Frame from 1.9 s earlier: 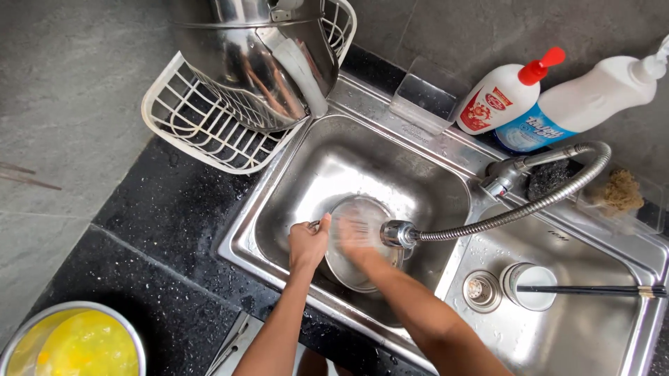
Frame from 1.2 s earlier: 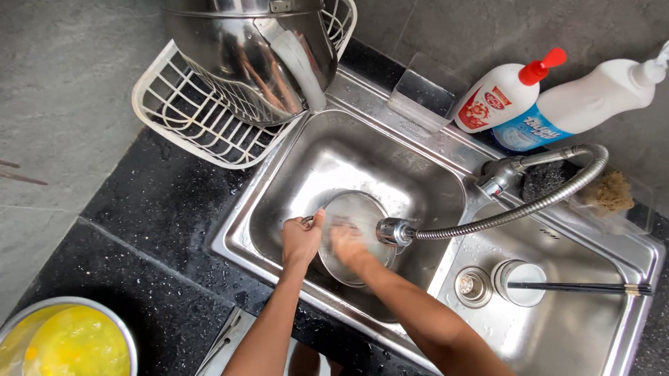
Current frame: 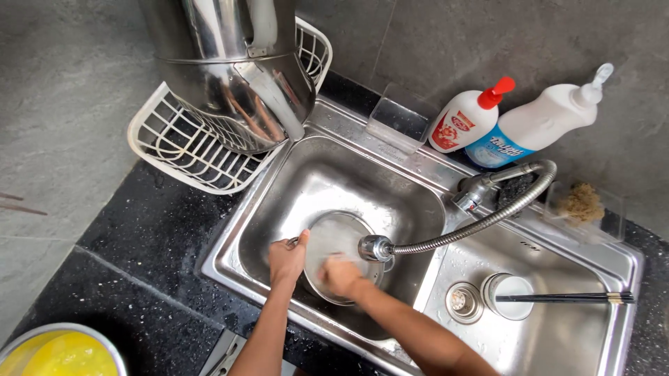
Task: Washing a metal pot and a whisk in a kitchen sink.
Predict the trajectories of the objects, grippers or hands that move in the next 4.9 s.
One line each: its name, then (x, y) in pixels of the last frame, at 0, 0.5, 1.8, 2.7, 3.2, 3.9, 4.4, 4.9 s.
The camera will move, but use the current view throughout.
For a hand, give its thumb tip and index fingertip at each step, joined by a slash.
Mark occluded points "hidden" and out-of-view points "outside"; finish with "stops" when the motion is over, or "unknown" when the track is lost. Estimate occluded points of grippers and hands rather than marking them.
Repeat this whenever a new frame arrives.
small steel pot: (341, 256) (340, 254) (338, 249) (326, 239) (303, 202) (348, 257) (352, 270) (361, 266)
pale stringy scrubber: (326, 270) (317, 268) hidden hidden (348, 266) hidden hidden hidden
left hand: (306, 232)/(299, 255) (306, 230)/(301, 254) (304, 226)/(301, 246) (321, 226)/(309, 237) (314, 254)/(292, 265) (312, 235)/(310, 248) (319, 248)/(316, 263) (325, 242)/(325, 258)
right hand: (326, 280)/(323, 276) (320, 272)/(321, 269) (319, 244)/(320, 240) (305, 264)/(314, 273) (346, 277)/(351, 263) (324, 248)/(328, 244) (341, 279)/(335, 272) (339, 267)/(338, 262)

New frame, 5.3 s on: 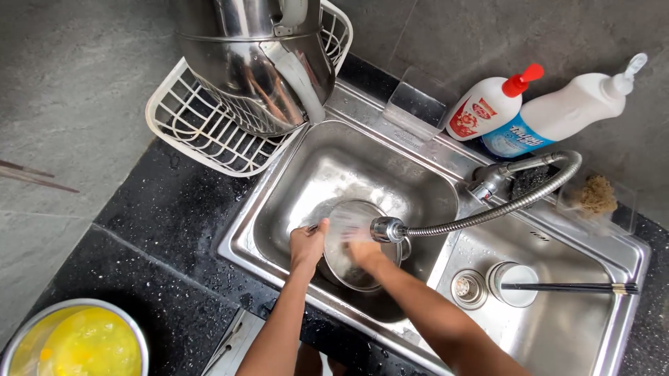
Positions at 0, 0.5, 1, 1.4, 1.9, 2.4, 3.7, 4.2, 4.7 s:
small steel pot: (360, 244) (361, 240) (362, 246) (360, 243) (357, 242) (354, 235) (347, 223) (355, 232) (340, 219)
pale stringy scrubber: hidden hidden hidden hidden hidden hidden (338, 233) (495, 225) (554, 179)
left hand: (326, 221)/(322, 239) (325, 214)/(319, 237) (332, 219)/(325, 239) (330, 216)/(323, 239) (327, 215)/(316, 238) (320, 210)/(311, 232) (297, 208)/(302, 224) (361, 237)/(350, 244) (347, 266)/(351, 272)
right hand: (346, 248)/(339, 238) (343, 244)/(345, 238) (343, 257)/(340, 247) (352, 252)/(353, 247) (339, 250)/(341, 248) (329, 253)/(337, 247) (320, 238)/(322, 227) (433, 199)/(436, 189) (444, 190)/(445, 164)

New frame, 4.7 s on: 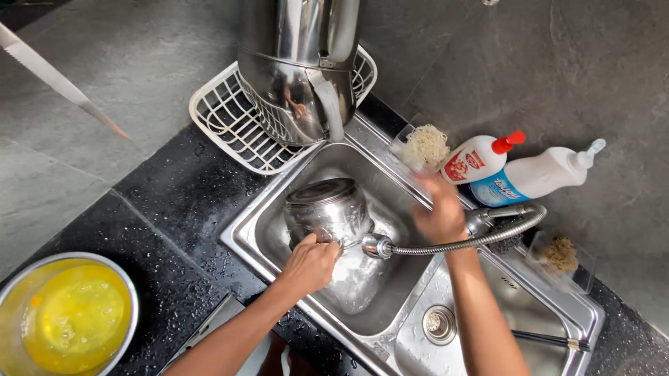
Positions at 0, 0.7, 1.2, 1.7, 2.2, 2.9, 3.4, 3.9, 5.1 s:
small steel pot: (327, 213) (312, 224) (319, 207) (313, 218) (312, 202) (321, 200) (442, 227) hidden (65, 339)
flexible chrome faucet spout with spray head: (376, 247) (350, 241) (346, 235) (322, 225) (411, 199) stops
left hand: (326, 254)/(329, 260) (324, 218)/(306, 221) (268, 204)/(260, 218) (280, 213)/(273, 222) (304, 223)/(282, 236) (326, 241)/(309, 247) (388, 285)/(392, 249) (250, 327)/(252, 311) (21, 375)/(30, 371)
right hand: (415, 201)/(416, 177) (356, 250)/(361, 247) (339, 243)/(349, 244) (320, 229)/(328, 230) (424, 230)/(409, 226) (370, 222)/(348, 224) (487, 252)/(461, 229) unknown

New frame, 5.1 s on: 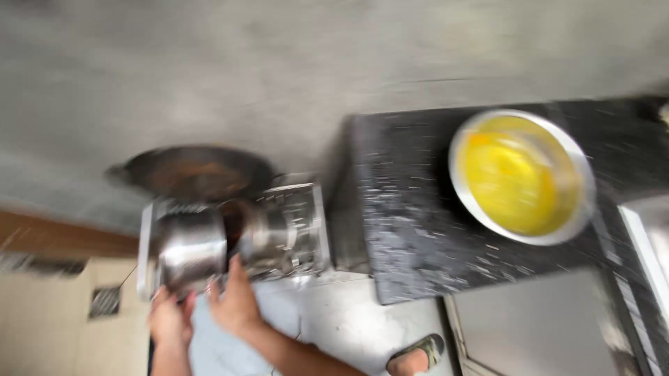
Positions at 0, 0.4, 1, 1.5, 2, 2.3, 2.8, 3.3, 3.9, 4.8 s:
left hand: (162, 289)/(166, 288) (207, 225)/(204, 219) (410, 72)/(419, 80) (458, 19)/(440, 50) outside outside (482, 13)/(484, 31) outside (447, 39)/(437, 30) (460, 34)/(461, 24)
right hand: (212, 283)/(239, 255) (351, 233)/(346, 229) (503, 79)/(531, 44) (584, 29)/(565, 51) (518, 106)/(514, 110) (491, 116)/(491, 116) (512, 7)/(490, 1) (468, 7)/(438, 5) (514, 27)/(483, 18) (487, 24)/(458, 21)

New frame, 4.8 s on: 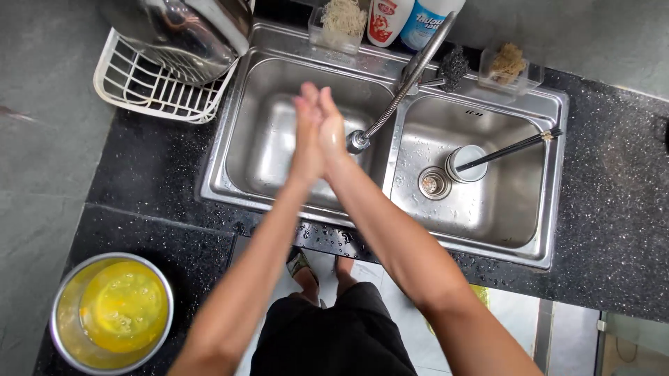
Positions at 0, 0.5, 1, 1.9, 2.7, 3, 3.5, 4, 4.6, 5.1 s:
chrome faucet lever: (431, 84) (431, 84) (431, 84) (431, 84) (409, 81) (381, 100) stops
left hand: (304, 110)/(307, 89) (340, 129)/(314, 110) (363, 149)/(345, 120) (299, 142)/(282, 114) (426, 83)/(410, 66) (390, 150)/(390, 141) (244, 173)/(253, 161) (265, 187)/(253, 181) (286, 151)/(267, 141) (290, 135)/(294, 134)
right hand: (330, 91)/(305, 85) (345, 122)/(309, 126) (359, 112)/(332, 112) (267, 106)/(258, 115) (347, 158)/(336, 161) (311, 167)/(302, 170) (256, 162)/(239, 161) (237, 190)/(238, 189) (272, 147)/(262, 156) (302, 136)/(295, 133)

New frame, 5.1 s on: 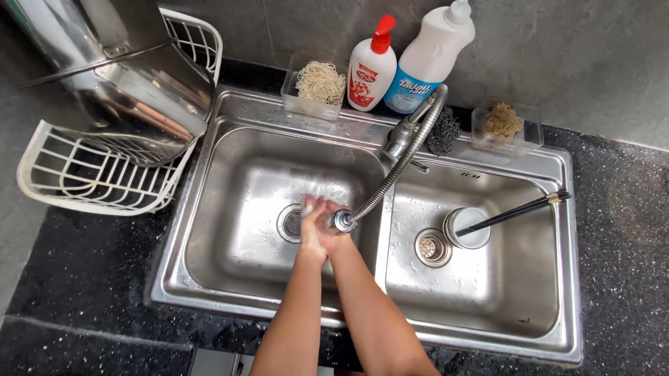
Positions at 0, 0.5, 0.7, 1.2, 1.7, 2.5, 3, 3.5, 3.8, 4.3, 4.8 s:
left hand: (320, 203)/(323, 200) (322, 210)/(331, 215) (330, 205)/(322, 207) (345, 220)/(338, 223) (327, 248)/(320, 232) (328, 211)/(316, 201) (339, 226)/(325, 203) (331, 204)/(325, 199) (313, 203)/(310, 200) (322, 205)/(323, 200) (338, 232)/(325, 207)
right hand: (332, 202)/(324, 200) (312, 195)/(316, 206) (332, 206)/(319, 206) (328, 202)/(315, 213) (317, 212)/(309, 226) (328, 198)/(324, 205) (313, 197)/(308, 214) (315, 233)/(319, 216) (308, 209)/(298, 224) (333, 207)/(318, 202) (331, 204)/(325, 208)

